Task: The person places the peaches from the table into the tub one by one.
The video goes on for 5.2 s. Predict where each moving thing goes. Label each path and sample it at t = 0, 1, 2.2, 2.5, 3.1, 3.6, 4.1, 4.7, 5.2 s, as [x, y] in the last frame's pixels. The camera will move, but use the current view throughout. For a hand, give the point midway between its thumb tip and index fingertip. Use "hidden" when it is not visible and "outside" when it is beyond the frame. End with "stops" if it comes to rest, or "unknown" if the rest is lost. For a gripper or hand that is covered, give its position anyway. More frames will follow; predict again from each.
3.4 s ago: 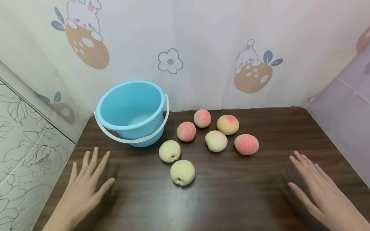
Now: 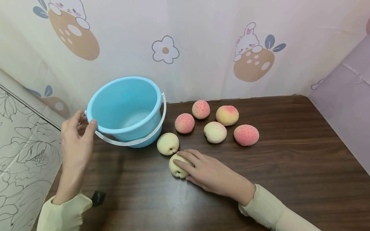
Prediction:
pale yellow peach: [180, 166] [180, 166] [179, 141] [173, 124] [143, 89] [133, 98] [139, 109] [148, 116] [148, 116]
left hand: [91, 115] [98, 116] [101, 116] stops
right hand: [186, 171] [184, 172] [183, 145] [177, 128] [144, 90] [134, 99] [142, 110] [137, 102] [144, 103]

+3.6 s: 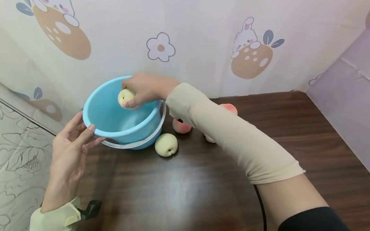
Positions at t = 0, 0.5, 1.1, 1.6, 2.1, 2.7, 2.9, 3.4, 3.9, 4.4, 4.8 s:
pale yellow peach: [128, 98] [135, 110] [144, 117] stops
right hand: [130, 100] [138, 111] [133, 102] [140, 103] [158, 112] [173, 125] [175, 130] [172, 138] [168, 145] stops

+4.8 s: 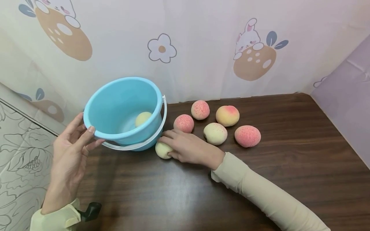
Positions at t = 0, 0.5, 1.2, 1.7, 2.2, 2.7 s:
pale yellow peach: [165, 148] [165, 148] [169, 140] [178, 128] [178, 107] [162, 91]
right hand: [169, 150] [169, 150] [173, 140] [183, 128] [182, 107] [165, 91]

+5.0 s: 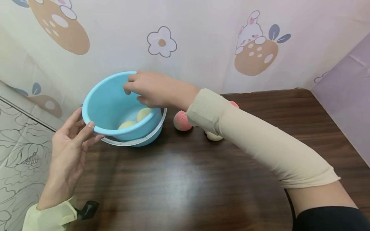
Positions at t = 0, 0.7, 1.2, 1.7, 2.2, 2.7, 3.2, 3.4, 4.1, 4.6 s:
speckled pink peach: [183, 121] [183, 121] [183, 121] [183, 121] [183, 122] [182, 122] [183, 123] [183, 122] [183, 96] [172, 80]
right hand: [138, 97] [164, 100] [184, 104] [190, 118] [188, 122] [186, 124] [187, 125] [187, 124] [187, 97] [176, 83]

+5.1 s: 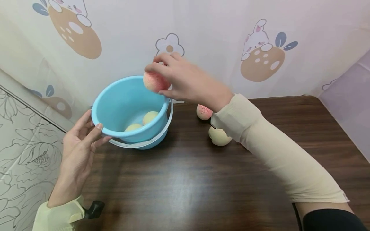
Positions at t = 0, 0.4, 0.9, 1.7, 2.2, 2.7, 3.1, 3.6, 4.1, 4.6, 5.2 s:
speckled pink peach: [156, 80] [144, 85] [136, 97] [137, 106] [137, 110] [136, 115] stops
right hand: [159, 83] [145, 86] [138, 99] [138, 107] [139, 110] [140, 110] [141, 106] [150, 105] [170, 101] [195, 111] [215, 125]

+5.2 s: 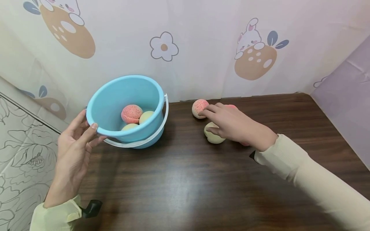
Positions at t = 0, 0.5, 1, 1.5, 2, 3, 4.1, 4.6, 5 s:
pale peach with faint blush: [215, 133] [215, 133] [213, 133] [201, 120] [176, 97] [141, 96] [142, 107] [144, 111] [145, 114]
right hand: [210, 123] [215, 131] [217, 136] [202, 122] [175, 100] [140, 99] [143, 109] [145, 109] [144, 104]

